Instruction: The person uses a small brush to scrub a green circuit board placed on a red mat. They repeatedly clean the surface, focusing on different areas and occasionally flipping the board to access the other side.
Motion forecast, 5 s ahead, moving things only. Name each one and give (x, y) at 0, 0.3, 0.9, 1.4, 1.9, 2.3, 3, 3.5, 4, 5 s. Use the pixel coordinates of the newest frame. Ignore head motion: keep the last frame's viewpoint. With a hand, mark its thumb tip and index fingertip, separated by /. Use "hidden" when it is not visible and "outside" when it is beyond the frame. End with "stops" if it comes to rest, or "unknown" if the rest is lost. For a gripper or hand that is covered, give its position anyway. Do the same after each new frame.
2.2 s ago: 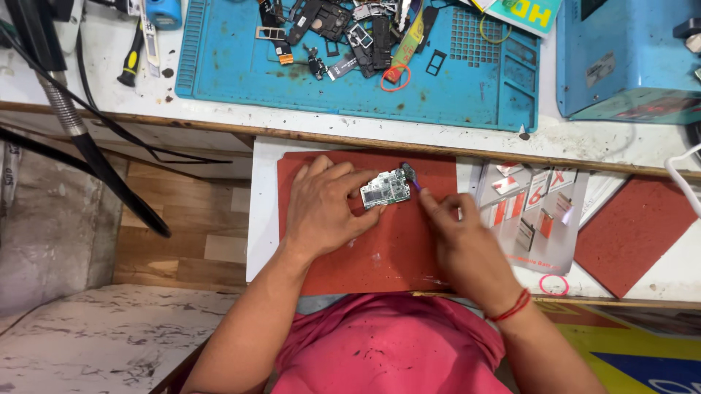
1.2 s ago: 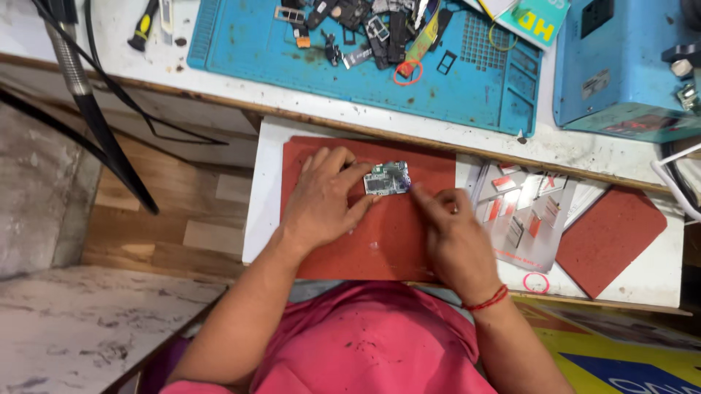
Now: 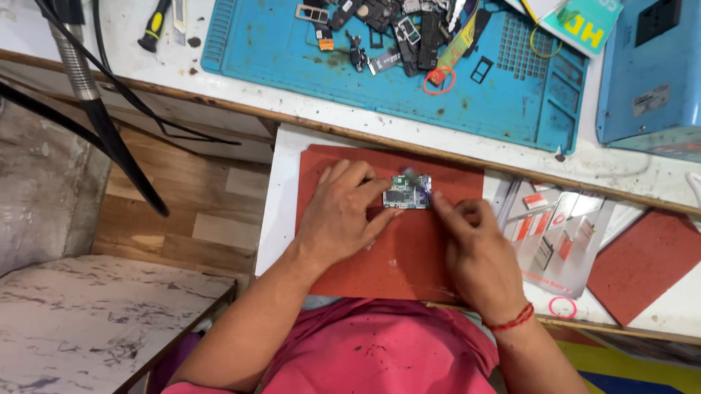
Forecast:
small purple-handled brush: (427, 190) (421, 216) (438, 186) (426, 206) (403, 213) (398, 208) (411, 203) (427, 187) (402, 202) (403, 207)
right hand: (457, 237)/(437, 198) (461, 262)/(429, 217) (468, 232)/(449, 193) (458, 256)/(433, 209) (436, 255)/(411, 216) (435, 246)/(405, 208) (441, 241)/(416, 206) (455, 228)/(435, 189) (435, 240)/(409, 202) (440, 248)/(413, 209)

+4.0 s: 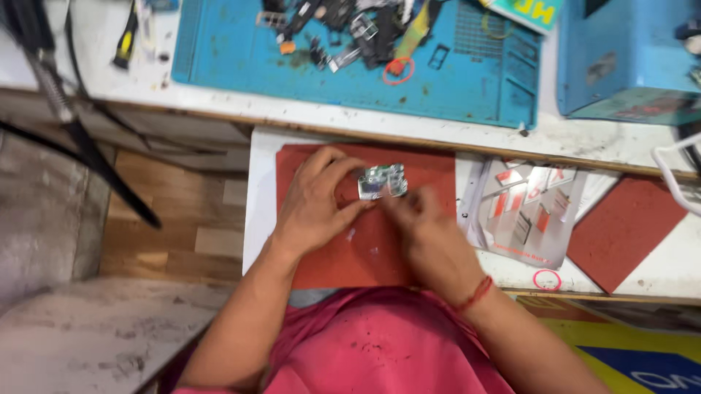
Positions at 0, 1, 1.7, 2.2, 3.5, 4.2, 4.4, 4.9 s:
small purple-handled brush: (380, 194) (382, 198) (392, 193) (403, 172) (393, 182) (403, 190) (406, 182) (397, 190)
right hand: (416, 227)/(387, 192) (422, 235)/(391, 199) (429, 229)/(400, 194) (433, 207)/(410, 174) (423, 218)/(400, 187) (430, 224)/(410, 193) (434, 214)/(416, 185) (429, 227)/(404, 191)

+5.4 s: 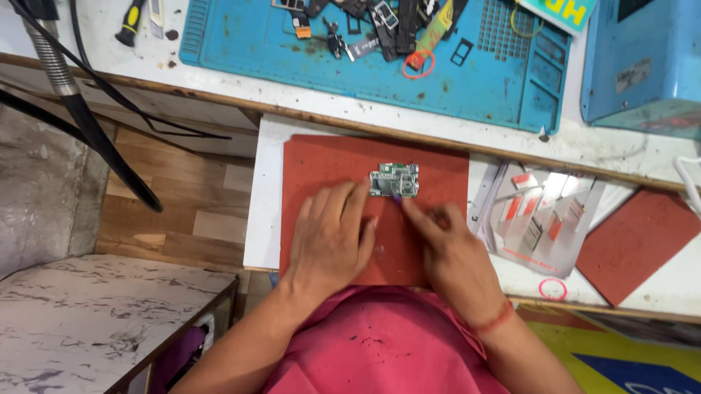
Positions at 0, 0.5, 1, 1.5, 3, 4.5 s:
small green circuit board: (394, 181) (391, 180) (390, 183) (392, 182) (386, 207) (368, 195)
small purple-handled brush: (399, 199) (389, 206) (390, 204) (391, 202) (431, 230) (378, 213)
left hand: (372, 222)/(365, 179) (372, 208)/(366, 163) (371, 204)/(365, 175) (371, 207)/(363, 182) (375, 209)/(399, 178) (365, 224)/(349, 188)
right hand: (430, 239)/(404, 196) (426, 245)/(397, 205) (432, 248)/(398, 207) (433, 244)/(400, 204) (443, 250)/(436, 224) (419, 249)/(383, 212)

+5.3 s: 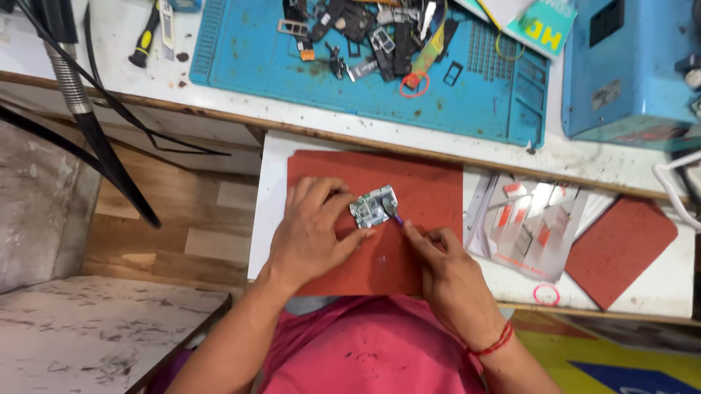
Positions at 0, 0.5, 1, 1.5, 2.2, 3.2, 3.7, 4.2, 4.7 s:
small purple-handled brush: (399, 220) (390, 215) (392, 208) (386, 213) (402, 196) (385, 211) (389, 204) (399, 198) (386, 204)
left hand: (369, 236)/(354, 199) (368, 228)/(355, 194) (366, 229)/(354, 181) (367, 232)/(354, 187) (371, 228)/(358, 190) (365, 226)/(354, 191) (361, 226)/(350, 189) stops
right hand: (427, 257)/(403, 220) (424, 250)/(394, 215) (423, 247)/(399, 209) (422, 251)/(395, 213) (431, 238)/(412, 200) (420, 246)/(389, 209) (418, 241)/(394, 205) (425, 237)/(405, 197) (420, 246)/(392, 205)

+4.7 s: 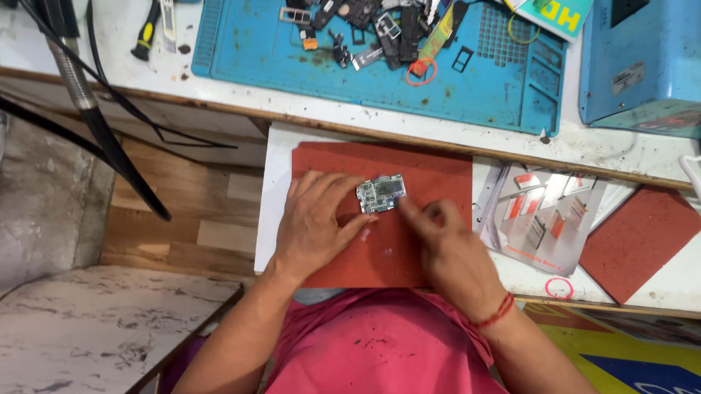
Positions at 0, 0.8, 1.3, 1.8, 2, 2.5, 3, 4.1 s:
small purple-handled brush: (396, 197) (378, 213) (408, 217) (384, 215) (390, 203) (395, 198) (380, 209) (383, 209)
right hand: (432, 239)/(403, 198) (423, 252)/(386, 213) (443, 255)/(413, 215) (422, 255)/(391, 217) (426, 238)/(395, 202) (428, 237)/(403, 199) (421, 244)/(389, 210) (425, 246)/(391, 208)

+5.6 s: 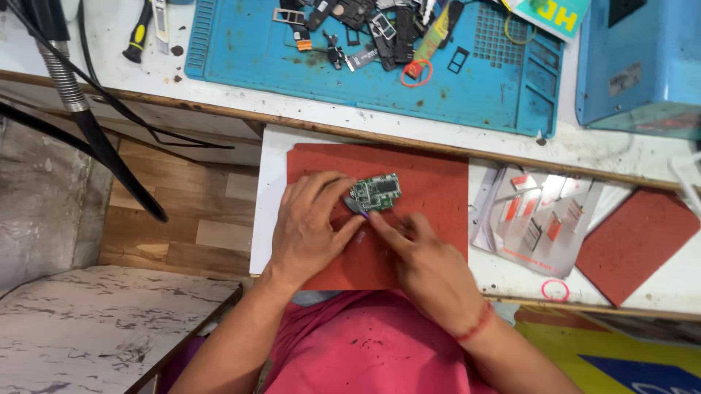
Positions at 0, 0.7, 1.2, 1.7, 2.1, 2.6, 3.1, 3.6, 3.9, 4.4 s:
small green circuit board: (376, 193) (375, 197) (375, 196) (375, 197) (373, 200) (368, 200) stops
small purple-handled brush: (365, 214) (369, 211) (372, 212) (381, 219) (400, 195) (390, 210) (378, 213) (384, 183) (393, 194) (381, 204)
left hand: (361, 220)/(352, 178) (362, 220)/(353, 183) (364, 221)/(354, 182) (364, 222)/(354, 187) (366, 221)/(355, 188) (367, 224)/(345, 191) (371, 225)/(345, 209) (367, 228)/(351, 195) stops
right hand: (401, 253)/(374, 213) (407, 245)/(376, 210) (414, 243)/(380, 212) (419, 258)/(389, 220) (428, 237)/(409, 198) (420, 251)/(396, 209) (415, 247)/(383, 211) (410, 219)/(389, 187) (421, 233)/(398, 192) (417, 243)/(390, 207)

